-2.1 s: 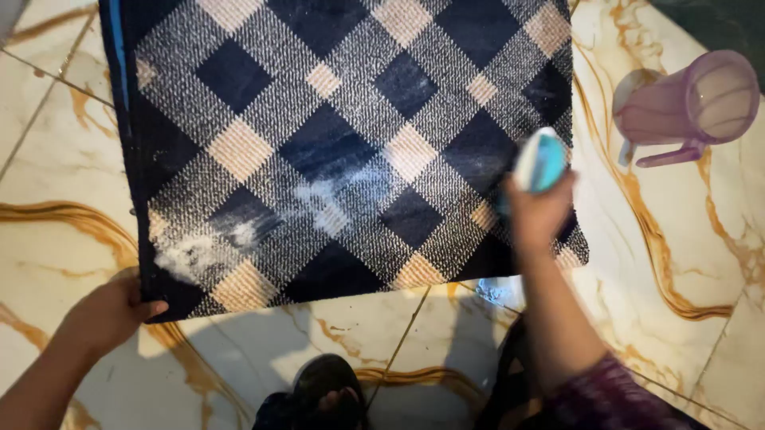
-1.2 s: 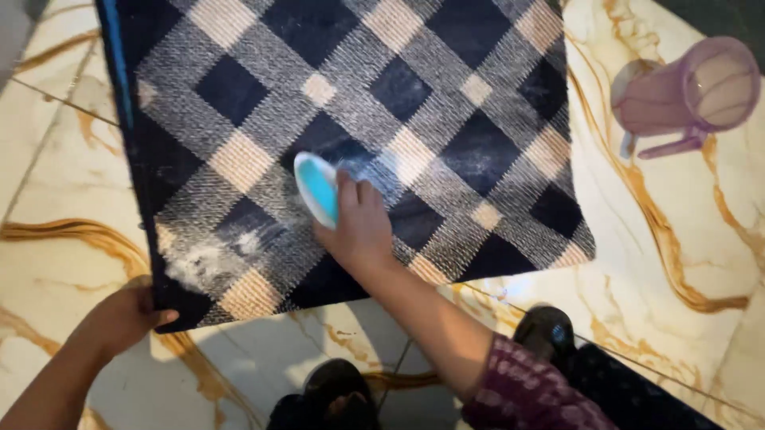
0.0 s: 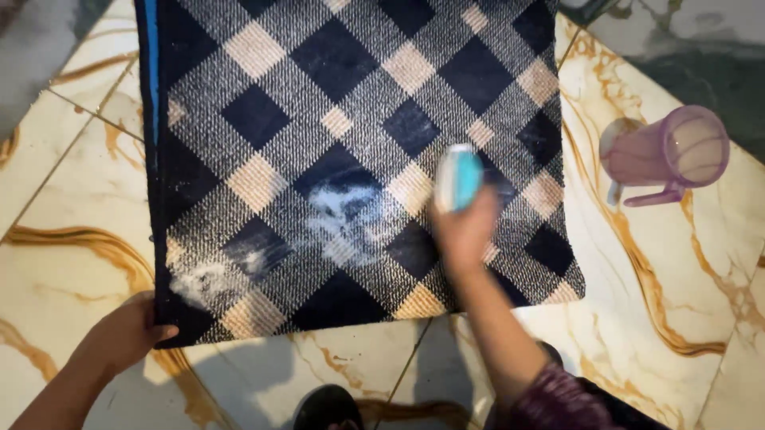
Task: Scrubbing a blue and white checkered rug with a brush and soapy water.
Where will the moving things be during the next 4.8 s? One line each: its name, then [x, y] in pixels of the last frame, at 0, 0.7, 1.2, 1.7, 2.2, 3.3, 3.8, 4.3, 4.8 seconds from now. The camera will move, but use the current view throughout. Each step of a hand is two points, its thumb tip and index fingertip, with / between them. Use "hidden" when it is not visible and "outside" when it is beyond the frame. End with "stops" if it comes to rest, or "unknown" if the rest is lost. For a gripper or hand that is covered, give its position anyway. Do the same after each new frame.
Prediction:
white and turquoise scrub brush: [459, 180] [491, 167] [348, 232] [299, 259] [193, 314] [247, 263] [342, 180] stops
left hand: [173, 332]/[168, 302] [171, 327]/[165, 306] [167, 328]/[162, 305] [170, 330]/[162, 309] [163, 333]/[144, 341] [159, 333]/[138, 343] [188, 287]/[173, 284] [233, 230]/[225, 223] [349, 152]/[343, 170]
right hand: [434, 198]/[468, 185] [460, 188]/[501, 174] [360, 259]/[365, 221] [316, 277]/[302, 229] [207, 340]/[194, 278] [256, 289]/[240, 242] [511, 153]/[525, 137] [676, 166]/[664, 171] [653, 144]/[643, 148]

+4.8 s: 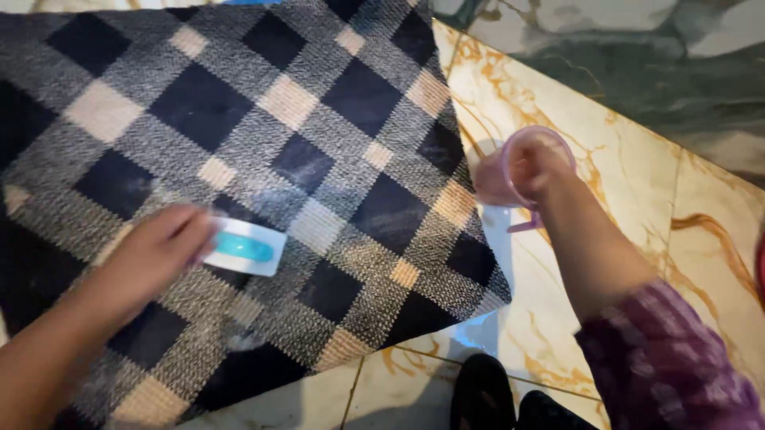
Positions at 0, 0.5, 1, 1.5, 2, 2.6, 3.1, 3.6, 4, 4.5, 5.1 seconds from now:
white and turquoise scrub brush: [237, 245] [237, 245] [237, 245] [213, 237] [269, 161] [212, 207] [300, 116] [326, 82] [188, 239] [131, 301] [281, 215]
left hand: [210, 223]/[211, 242] [334, 105]/[345, 118] [244, 41]/[232, 61] [49, 367]/[64, 279] outside/[21, 391] [55, 417]/[48, 399] outside outside outside outside outside
right hand: [524, 141]/[516, 146] outside/[298, 37] outside [218, 296]/[185, 230] [252, 207]/[279, 165] [207, 255]/[217, 211] [276, 153]/[305, 117] [303, 107]/[341, 81] [206, 275]/[192, 223] [162, 325]/[148, 269] [280, 249]/[308, 209]

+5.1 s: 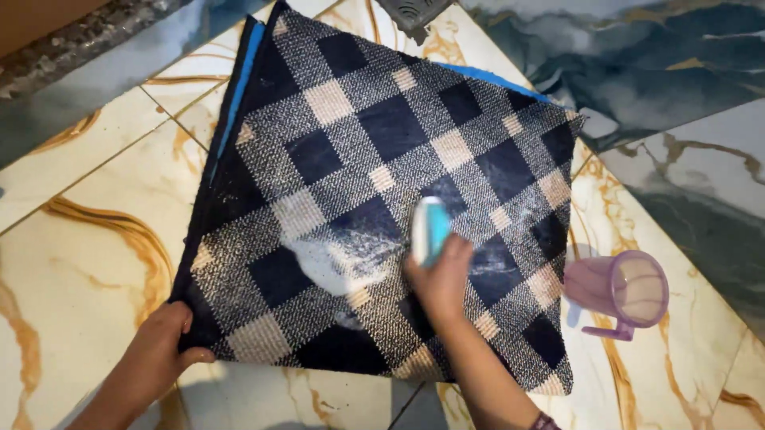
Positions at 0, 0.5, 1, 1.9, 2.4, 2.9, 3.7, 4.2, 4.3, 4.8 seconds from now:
white and turquoise scrub brush: [430, 233] [458, 114] [478, 173] [417, 286] [551, 291] [551, 291] [551, 291] [551, 291] [551, 291] [514, 278]
left hand: [215, 354]/[183, 328] [211, 356]/[181, 326] [212, 358]/[185, 325] [209, 351]/[175, 329] [208, 318]/[192, 300] [270, 277]/[255, 278] [485, 241]/[483, 264] [511, 199]/[492, 200] [468, 202]/[450, 206] [295, 286]/[313, 275]
right hand: [411, 259]/[449, 238] [428, 138]/[466, 121] [462, 202]/[491, 181] [415, 322]/[432, 282] [579, 301]/[598, 294] [651, 270]/[653, 275] [576, 192]/[613, 245] [567, 189]/[541, 196] [582, 226]/[549, 232] [491, 304]/[537, 261]

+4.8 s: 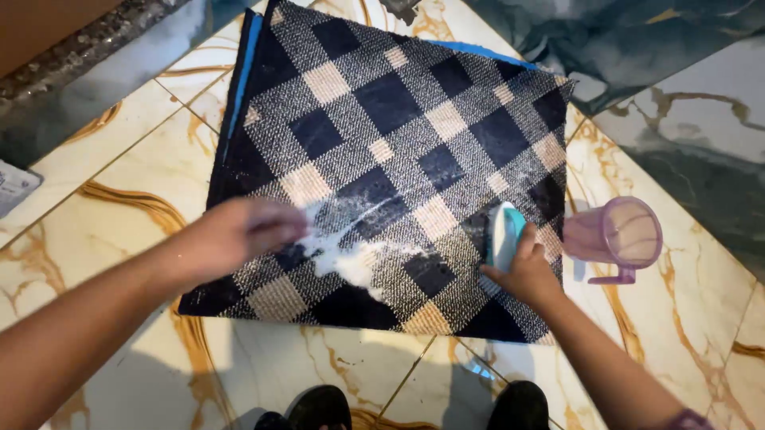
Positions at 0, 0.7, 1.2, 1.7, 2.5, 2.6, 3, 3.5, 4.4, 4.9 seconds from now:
white and turquoise scrub brush: [506, 239] [394, 170] [353, 169] [225, 276] [217, 261] [228, 257] [235, 265] [235, 209] [359, 235] [357, 270]
left hand: [291, 235]/[307, 228] [207, 353]/[218, 305] [211, 343]/[219, 304] [207, 352]/[216, 312] [197, 346]/[211, 311] [194, 348]/[211, 312] [196, 347]/[213, 311] [196, 350]/[214, 313] [189, 351]/[213, 314] [353, 281]/[366, 224]
right hand: [485, 265]/[528, 222] [394, 213]/[405, 171] [349, 214]/[365, 180] [286, 218]/[289, 176] [247, 282]/[232, 236] [266, 275]/[246, 241] [270, 270]/[256, 238] [264, 232]/[260, 200] [374, 268]/[381, 226] [369, 298]/[380, 243]

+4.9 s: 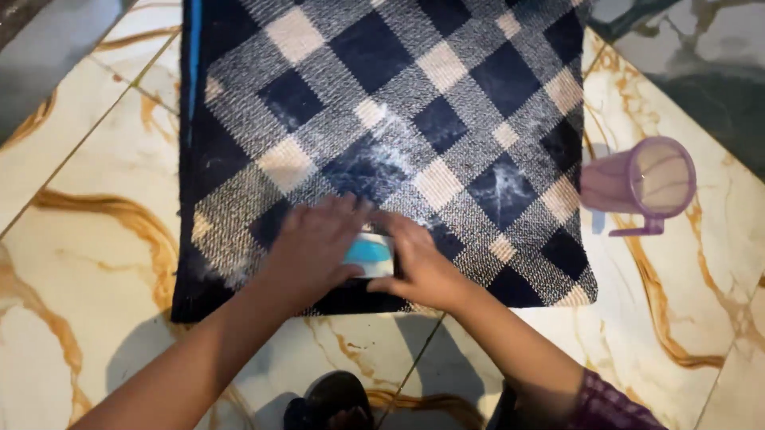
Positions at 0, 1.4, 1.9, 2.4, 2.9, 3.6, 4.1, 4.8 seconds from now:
white and turquoise scrub brush: [361, 254] [478, 237] [503, 259] [498, 267] [520, 252] [555, 136] [541, 221] [535, 242]
translucent purple plastic jug: [641, 182] [641, 182] [641, 182] [641, 182] [641, 182] [641, 182] [620, 164] [612, 84]
left hand: [357, 268]/[363, 206] [480, 266]/[474, 245] [497, 282]/[499, 272] [493, 281]/[499, 267] [514, 279]/[519, 268] [522, 162]/[515, 140] [520, 244]/[508, 211] [451, 68]/[460, 80]
right hand: [378, 281]/[383, 221] [554, 260]/[562, 250] [575, 253]/[576, 245] [579, 254]/[577, 247] [584, 260]/[578, 245] [582, 259]/[582, 247] [628, 188]/[612, 198] [672, 56]/[669, 83]

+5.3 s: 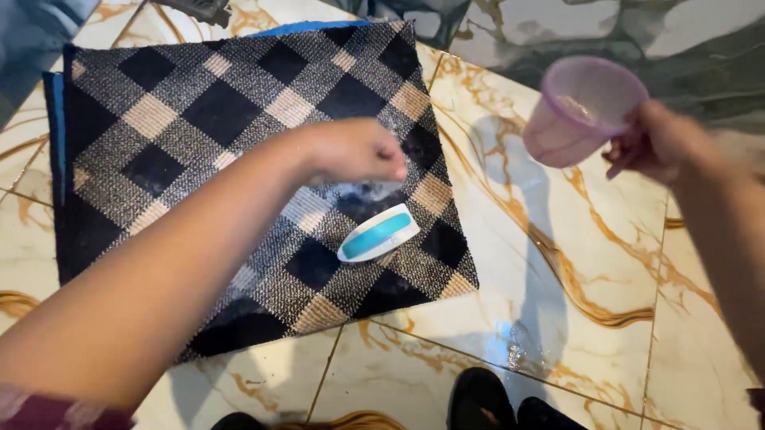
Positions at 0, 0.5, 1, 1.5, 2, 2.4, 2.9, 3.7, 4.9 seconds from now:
white and turquoise scrub brush: [379, 234] [386, 226] [362, 211] [359, 228] [382, 166] [374, 192] [403, 192] [421, 227] [385, 101]
translucent purple plastic jug: [583, 112] [586, 172] [584, 181] stops
left hand: [405, 170]/[391, 181] [395, 245]/[393, 215] [322, 273]/[304, 261] [281, 332]/[246, 301] [284, 334]/[245, 305] [289, 337]/[250, 312] [285, 332]/[244, 299] [285, 329]/[245, 301] [291, 339]/[251, 309]
right hand: [633, 111]/[623, 122] [607, 190]/[598, 206] [387, 251]/[368, 192] [393, 250]/[359, 217] [396, 197]/[397, 164] [393, 219]/[392, 183] [423, 219]/[415, 192] [440, 251]/[428, 214] [390, 142]/[403, 104]

